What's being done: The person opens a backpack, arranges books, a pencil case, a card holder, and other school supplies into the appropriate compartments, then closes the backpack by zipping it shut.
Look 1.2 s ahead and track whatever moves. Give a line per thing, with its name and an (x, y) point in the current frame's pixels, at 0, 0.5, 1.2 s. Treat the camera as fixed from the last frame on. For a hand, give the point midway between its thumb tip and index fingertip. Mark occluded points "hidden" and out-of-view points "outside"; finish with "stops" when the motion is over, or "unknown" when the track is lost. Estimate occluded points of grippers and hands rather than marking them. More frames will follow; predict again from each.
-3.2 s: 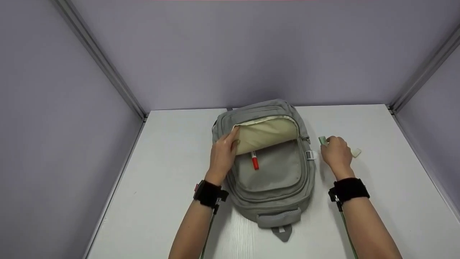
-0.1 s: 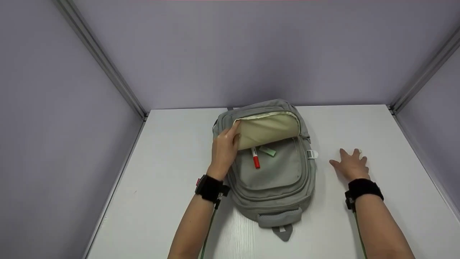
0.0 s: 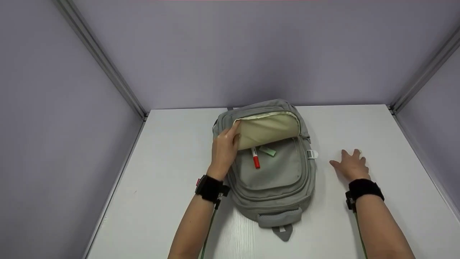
right hand: (336, 157) (344, 165) unknown

